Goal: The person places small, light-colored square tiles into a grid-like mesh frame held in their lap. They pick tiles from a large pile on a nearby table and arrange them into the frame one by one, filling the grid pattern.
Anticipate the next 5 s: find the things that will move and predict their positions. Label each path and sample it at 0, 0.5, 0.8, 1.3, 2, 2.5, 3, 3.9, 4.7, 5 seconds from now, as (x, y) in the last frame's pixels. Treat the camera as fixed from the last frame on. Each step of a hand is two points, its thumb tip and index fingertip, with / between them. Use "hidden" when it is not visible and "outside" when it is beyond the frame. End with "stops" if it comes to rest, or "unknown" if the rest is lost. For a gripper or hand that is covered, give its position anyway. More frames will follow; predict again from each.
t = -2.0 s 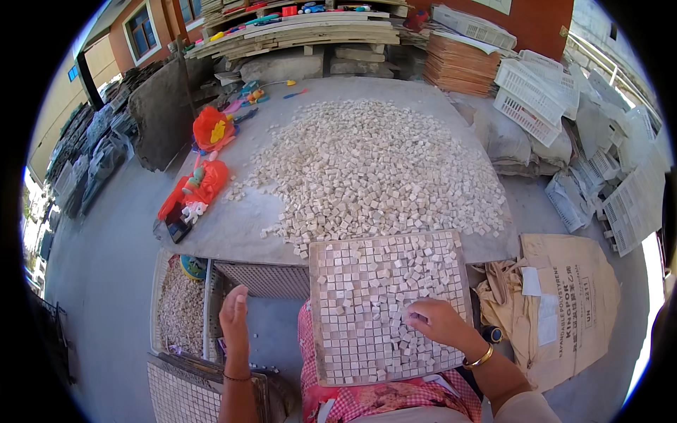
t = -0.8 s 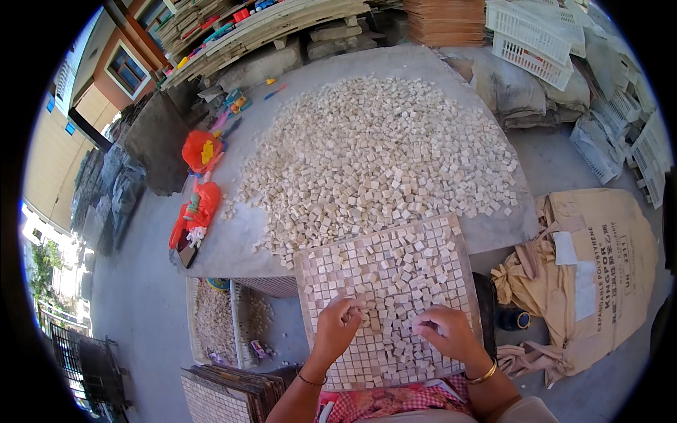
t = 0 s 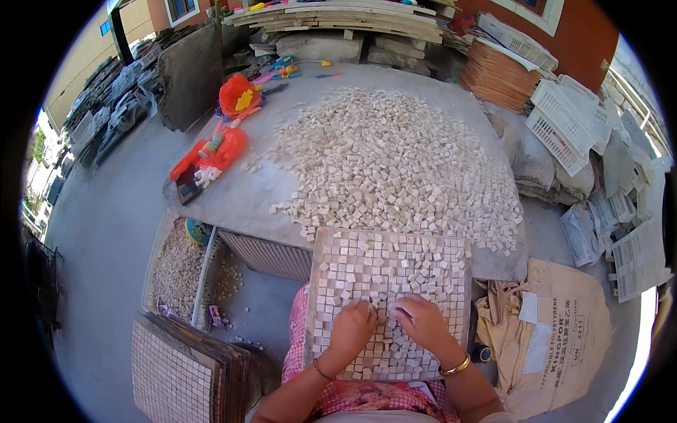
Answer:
handful of small light stone tiles: hidden hidden (361, 348) (369, 359) (369, 356) (379, 360) (374, 358) (356, 349) hidden hidden
left hand: (373, 314)/(368, 313) (343, 328)/(346, 329) (360, 334)/(370, 336) (376, 339)/(391, 342) (374, 337)/(390, 337) (381, 342)/(399, 346) (375, 340)/(392, 344) (355, 331)/(375, 328) (359, 345)/(368, 350) (381, 360)/(387, 364)
right hand: (395, 315)/(397, 308) (393, 290)/(393, 279) (382, 299)/(387, 293) (407, 294)/(405, 289) (395, 312)/(399, 305) (398, 295)/(398, 285) (400, 293)/(401, 289) (372, 322)/(372, 312) (415, 349)/(414, 339) (405, 333)/(409, 322)

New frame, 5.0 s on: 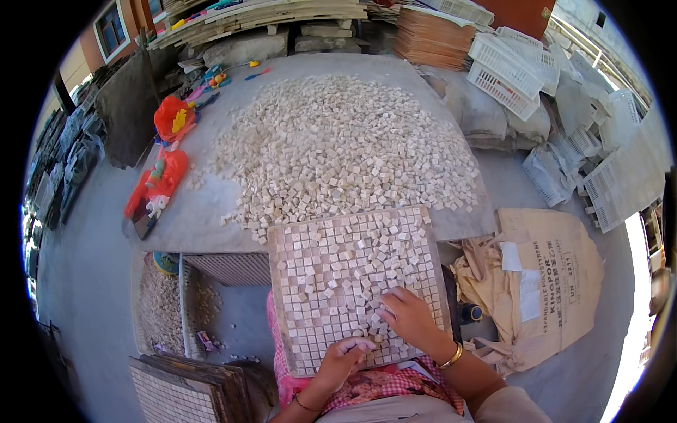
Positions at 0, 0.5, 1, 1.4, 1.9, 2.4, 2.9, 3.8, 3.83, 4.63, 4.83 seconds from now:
handful of small light stone tiles: hidden hidden hidden (354, 350) (349, 368) (347, 373) (354, 373) (356, 375) (355, 374) (346, 383) (338, 380)
left hand: (365, 346)/(372, 348) (362, 316)/(364, 312) (362, 313)/(360, 310) (363, 346)/(366, 345) (350, 344)/(363, 349) (350, 358)/(364, 352) (359, 357)/(376, 356) (359, 357)/(377, 359) (359, 356)/(377, 358) (351, 366)/(365, 371) (345, 366)/(357, 365)
right hand: (381, 314)/(382, 301) (404, 307)/(407, 301) (389, 315)/(390, 304) (387, 314)/(385, 301) (395, 326)/(393, 314) (391, 336)/(386, 325) (395, 333)/(386, 322) (395, 331)/(389, 325) (396, 331)/(389, 325) (365, 347)/(353, 332) (386, 341)/(375, 331)

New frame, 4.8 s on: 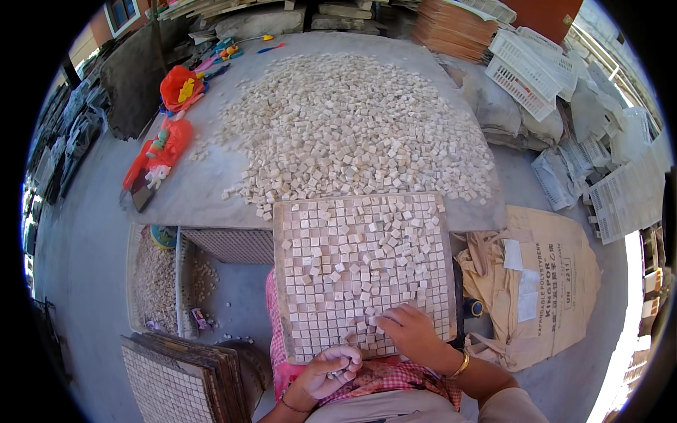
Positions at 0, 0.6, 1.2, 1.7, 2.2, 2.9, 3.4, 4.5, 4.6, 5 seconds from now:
handful of small light stone tiles: (337, 370) (331, 371) (332, 371) (339, 371) (350, 366) (346, 366) (341, 357) (385, 334) (383, 340) (378, 336)
left hand: (345, 355)/(358, 355) (335, 352)/(348, 349) (338, 353)/(354, 360) (342, 356)/(358, 356) (352, 343)/(371, 344) (348, 347)/(365, 344) (344, 340)/(360, 337) (385, 308)/(398, 320) (389, 316)/(400, 328) (395, 315)/(389, 305)
right hand: (389, 331)/(379, 320) (403, 315)/(404, 304) (354, 328)/(348, 314) (380, 301)/(379, 290) (375, 316)/(374, 305) (371, 292)/(367, 283) (368, 328)/(366, 316) (405, 313)/(404, 294) (410, 304)/(409, 286) (409, 287)/(407, 273)

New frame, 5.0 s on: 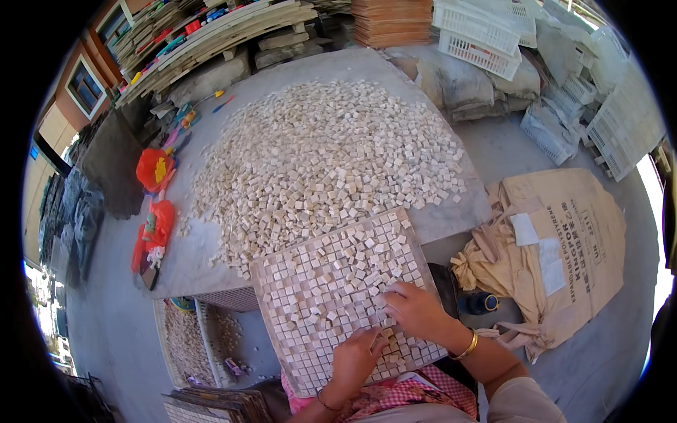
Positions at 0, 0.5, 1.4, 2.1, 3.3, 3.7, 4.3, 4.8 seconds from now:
left hand: (386, 341)/(378, 332) (364, 346)/(372, 348) (367, 340)/(384, 338) (376, 347)/(393, 341) (376, 345)/(392, 342) (372, 348)/(385, 353) (368, 346)/(381, 349) (371, 342)/(389, 337)
right hand: (393, 311)/(386, 299) (394, 316)/(386, 306) (384, 332)/(385, 319) (391, 311)/(392, 302) (391, 344)/(390, 331) (396, 300)/(390, 293) (393, 299)/(389, 291) (390, 335)/(387, 323)

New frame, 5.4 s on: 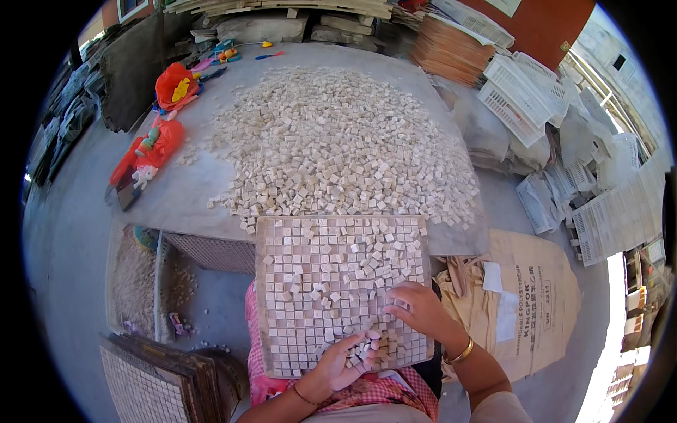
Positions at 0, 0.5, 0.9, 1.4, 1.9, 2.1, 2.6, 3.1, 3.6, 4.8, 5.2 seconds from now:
handful of small light stone tiles: (361, 352) (383, 389) (387, 398) (386, 394) (308, 349) (173, 317) hidden hidden hidden hidden hidden
left hand: (360, 334)/(373, 338) (394, 373)/(404, 382) (399, 383)/(409, 393) (394, 377)/(406, 387) (299, 329)/(315, 328) (162, 307)/(170, 302) (153, 281)/(160, 275) (375, 315)/(381, 302) (385, 298)/(390, 289) (375, 317)/(379, 309) (381, 324)/(385, 318)
right hand: (391, 307)/(392, 296) (397, 299)/(395, 296) (396, 298)/(396, 296) (395, 294)/(397, 291) (396, 346)/(394, 331) (416, 333)/(416, 325) (425, 322)/(425, 315) (410, 306)/(411, 290) (403, 298)/(404, 288) stops

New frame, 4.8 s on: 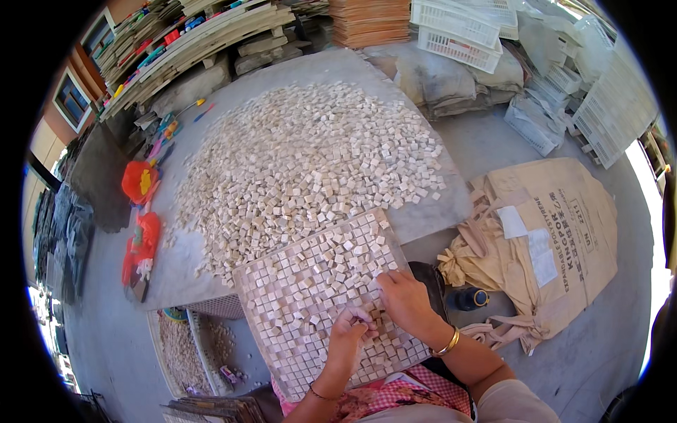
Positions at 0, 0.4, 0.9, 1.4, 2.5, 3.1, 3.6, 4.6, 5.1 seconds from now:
few small light stone tiles: hidden hidden (375, 335) (375, 335) (374, 338) (342, 353) (329, 354) (317, 356) (324, 357)
left hand: (366, 325)/(366, 317) (374, 330)/(376, 324) (361, 319)/(378, 312) (366, 324)/(384, 317) (365, 330)/(382, 320) (338, 341)/(354, 325) (324, 340)/(339, 326) (311, 345)/(323, 330) (321, 350)/(328, 339)
right hand: (385, 294)/(383, 286) (387, 293)/(384, 285) (378, 328)/(372, 321) (393, 309)/(389, 301) (385, 337)/(382, 322) (413, 340)/(410, 329) (413, 337)/(413, 331) (408, 337)/(409, 331) (411, 321)/(409, 315)

